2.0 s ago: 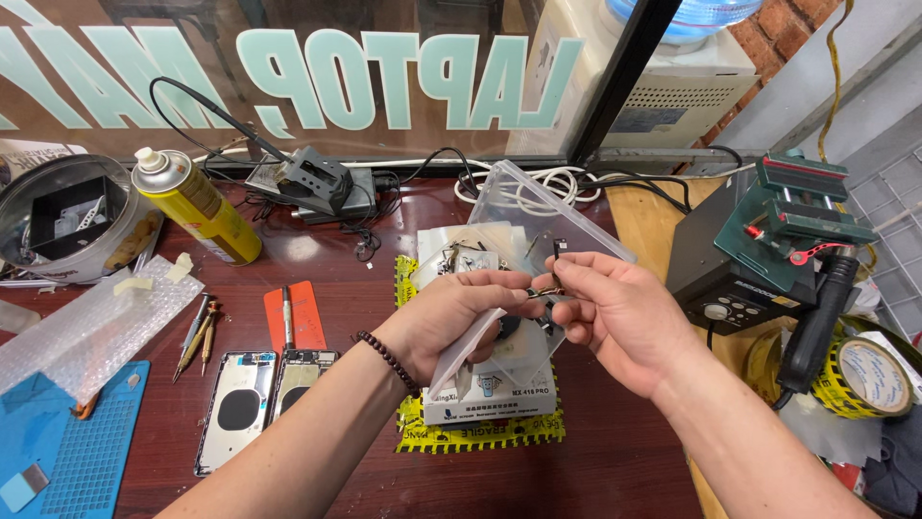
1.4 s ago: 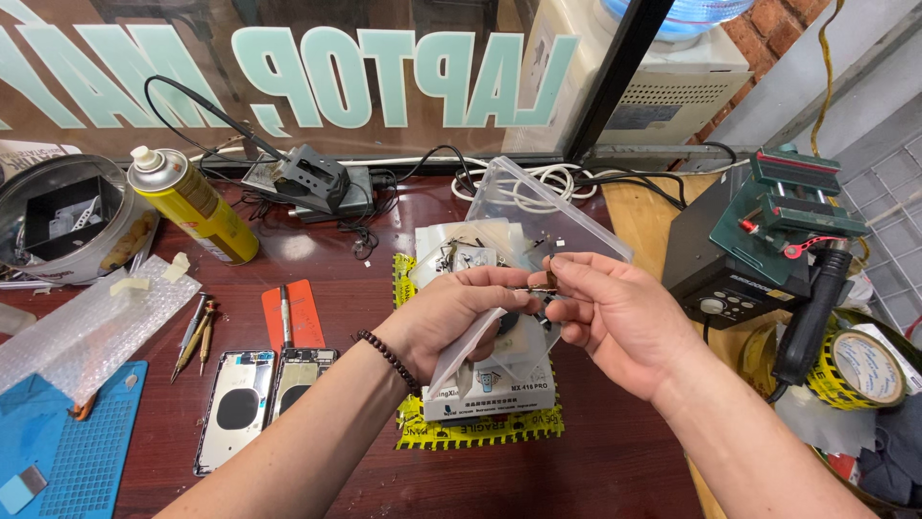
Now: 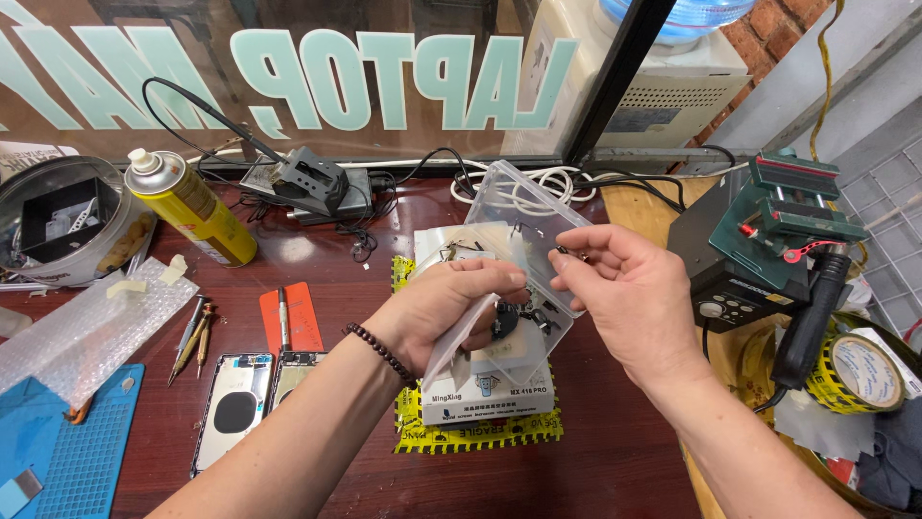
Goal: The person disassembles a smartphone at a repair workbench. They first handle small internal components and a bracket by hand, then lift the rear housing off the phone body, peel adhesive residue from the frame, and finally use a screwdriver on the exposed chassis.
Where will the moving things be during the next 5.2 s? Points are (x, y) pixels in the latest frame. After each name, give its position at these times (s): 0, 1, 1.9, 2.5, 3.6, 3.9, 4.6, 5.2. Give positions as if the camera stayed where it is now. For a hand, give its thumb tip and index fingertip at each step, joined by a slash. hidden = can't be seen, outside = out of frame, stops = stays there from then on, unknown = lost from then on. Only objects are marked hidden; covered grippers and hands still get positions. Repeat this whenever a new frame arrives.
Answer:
small black flex cable: (571, 254) (515, 261) (476, 259) (486, 251) (484, 204) (478, 198) (488, 217) (485, 212)
small clear zip bag: (458, 339) (429, 331) (398, 322) (413, 310) (406, 305) (402, 297) (427, 304) (425, 320)
left hand: (516, 276)/(523, 272) (478, 269)/(485, 253) (449, 249)/(465, 263) (456, 239)/(469, 251) (468, 218)/(472, 230) (460, 207)/(465, 223) (471, 212)/(487, 222) (474, 213)/(478, 211)
right hand: (557, 261)/(557, 246) (529, 277)/(532, 216) (496, 262)/(500, 218) (508, 255)/(512, 205) (489, 210)/(507, 127) (487, 200)/(507, 121) (498, 209)/(511, 151) (503, 199)/(507, 152)

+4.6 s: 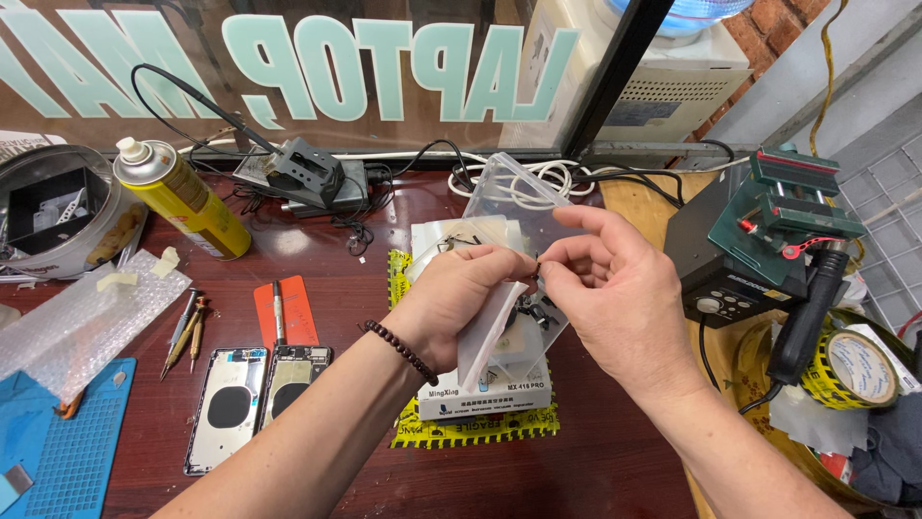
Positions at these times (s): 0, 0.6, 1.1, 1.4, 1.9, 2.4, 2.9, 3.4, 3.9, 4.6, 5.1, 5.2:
small black flex cable: (537, 268) (534, 263) (532, 267) (517, 267) (506, 263) (515, 263) (504, 261) (564, 214) (580, 202) (523, 234) (565, 213) (552, 221)
small clear zip bag: (487, 334) (487, 348) (489, 353) (470, 328) (470, 328) (482, 332) (476, 325) (363, 306) (425, 374) (431, 361) (430, 356) (429, 353)
clear plastic hinged parts box: (520, 267) (520, 267) (520, 267) (520, 267) (520, 267) (520, 267) (520, 267) (520, 267) (499, 270) (479, 288) stops
left hand: (522, 263)/(533, 269) (526, 265)/(526, 261) (524, 268)/(520, 264) (506, 261)/(502, 252) (500, 261)/(497, 233) (506, 264)/(500, 228) (496, 255)/(485, 233) (387, 253)/(410, 262) (441, 322)/(426, 320) (437, 313)/(418, 309) (442, 303)/(437, 307) (442, 300)/(436, 303)
right hand: (549, 266)/(556, 219) (551, 256)/(551, 216) (541, 266)/(543, 225) (529, 273)/(533, 231) (519, 273)/(529, 231) (521, 257)/(527, 232) (513, 273)/(516, 256) (575, 209)/(571, 203) (613, 178)/(598, 182) (547, 227)/(525, 237) (581, 208)/(566, 207) (575, 215)/(557, 215)

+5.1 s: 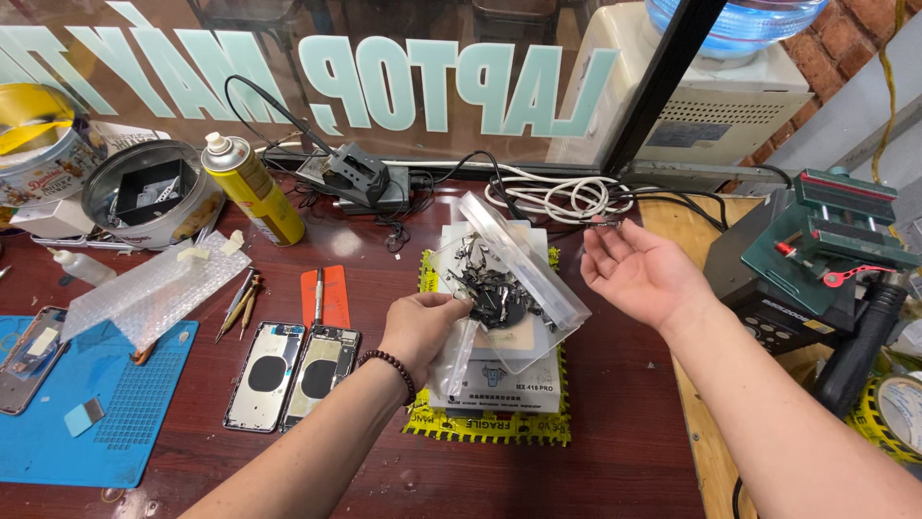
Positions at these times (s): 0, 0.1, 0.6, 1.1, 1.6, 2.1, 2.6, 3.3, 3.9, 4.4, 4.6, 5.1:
small black flex cable: (605, 223) (590, 231) (551, 244) (384, 228) outside outside (108, 255) (146, 240) (287, 215) (298, 232) (288, 215) (272, 194)
small clear zip bag: (452, 356) (452, 353) (444, 344) (343, 331) outside outside outside (51, 273) stops
clear plastic hinged parts box: (507, 284) (509, 284) (501, 282) (369, 263) (16, 300) outside outside stops
left hand: (468, 301)/(463, 306) (468, 298)/(463, 302) (453, 290)/(455, 295) (324, 272)/(335, 269) outside outside outside (83, 210)/(102, 201) (262, 212)/(286, 222) (263, 181)/(292, 180) (261, 181)/(292, 179) (262, 171)/(287, 179)
right hand: (623, 220)/(606, 218) (616, 226)/(596, 225) (572, 235)/(566, 234) (398, 217)/(402, 219) outside/(1, 257) outside (116, 243)/(118, 246) (145, 222)/(154, 214) (293, 218)/(300, 212) (297, 188)/(302, 182) (283, 185)/(287, 180) (278, 197)/(281, 162)

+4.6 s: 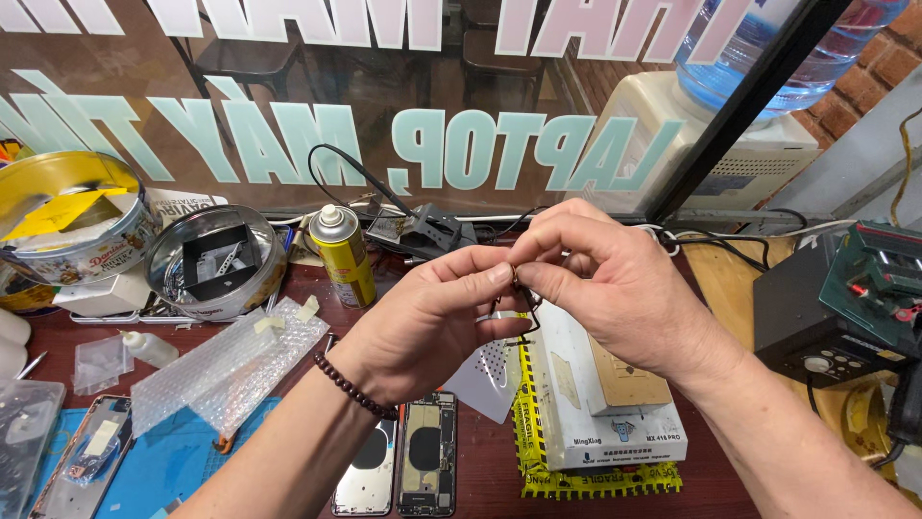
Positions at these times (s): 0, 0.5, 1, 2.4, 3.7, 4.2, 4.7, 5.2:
small black flex cable: (523, 300) (502, 280) (515, 282) (502, 300) (516, 297) (516, 297) (519, 301) (520, 306)
left hand: (497, 267)/(517, 262) (481, 254)/(503, 260) (493, 268)/(523, 255) (498, 303)/(501, 292) (508, 284)/(516, 288) (506, 285)/(512, 287) (511, 291)/(515, 286) (514, 298)/(517, 297)
right hand: (521, 270)/(516, 264) (531, 284)/(522, 247) (534, 293)/(529, 248) (514, 306)/(513, 294) (530, 281)/(521, 272) (528, 284)/(518, 270) (530, 288)/(523, 276) (529, 290)/(521, 290)

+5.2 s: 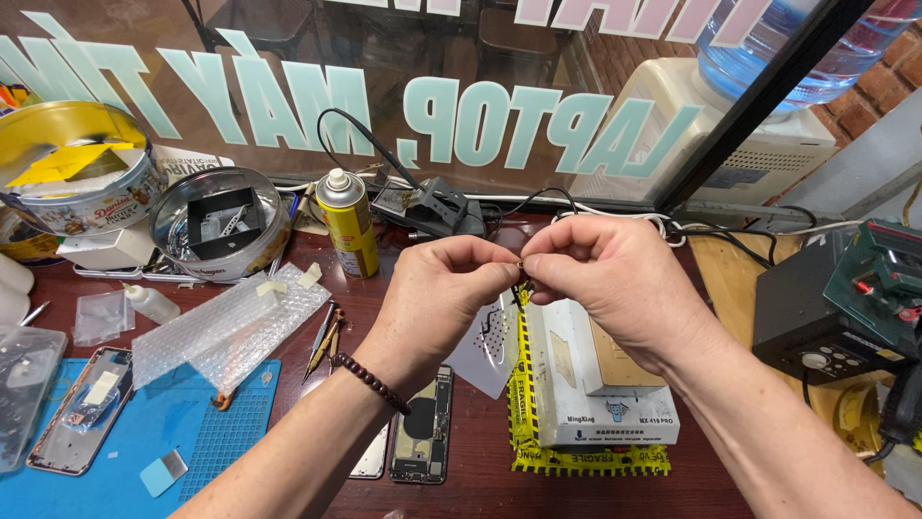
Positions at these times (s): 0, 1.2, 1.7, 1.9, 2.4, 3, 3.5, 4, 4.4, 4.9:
small black flex cable: (520, 278) (517, 281) (518, 292) (515, 294) (494, 311) (279, 406) (269, 407) stops
open phone chassis with logic board: (422, 425) (422, 425) (422, 425) (422, 425) (422, 425) (422, 425) (422, 425) (438, 401) (557, 346) (649, 326)
left hand: (514, 271)/(518, 270) (510, 265)/(516, 273) (513, 269)/(516, 273) (510, 269)/(509, 274) (480, 286)/(483, 294) (272, 402)/(278, 408) (367, 412)/(369, 407) (425, 389)/(432, 392) (525, 334)/(534, 336) (596, 317)/(602, 319)
right hand: (530, 263)/(522, 263) (530, 269)/(520, 257) (532, 273)/(522, 267) (527, 279)/(518, 264) (505, 289)/(498, 278) (460, 370)/(459, 373) (460, 408)/(460, 414) (469, 403)/(462, 402) (600, 352)/(583, 343) (678, 322)/(654, 312)

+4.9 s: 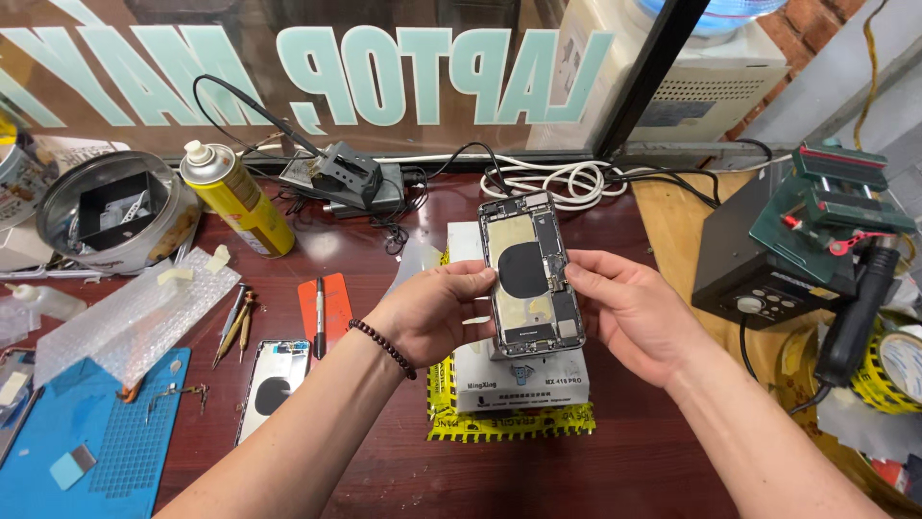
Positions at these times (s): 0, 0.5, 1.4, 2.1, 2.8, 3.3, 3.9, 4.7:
left hand: (492, 271)/(501, 273) (498, 266)/(497, 266) (516, 251)/(527, 251) (510, 258)/(514, 260) (518, 270)/(529, 262) (508, 264)/(517, 262) (509, 256)/(520, 256) (501, 265)/(508, 266)
right hand: (577, 269)/(556, 260) (562, 260)/(545, 257) (580, 263)/(563, 255) (576, 270)/(558, 264) (571, 271)/(564, 270) (555, 257)/(547, 260) (563, 258)/(555, 257) (567, 260)/(553, 262)

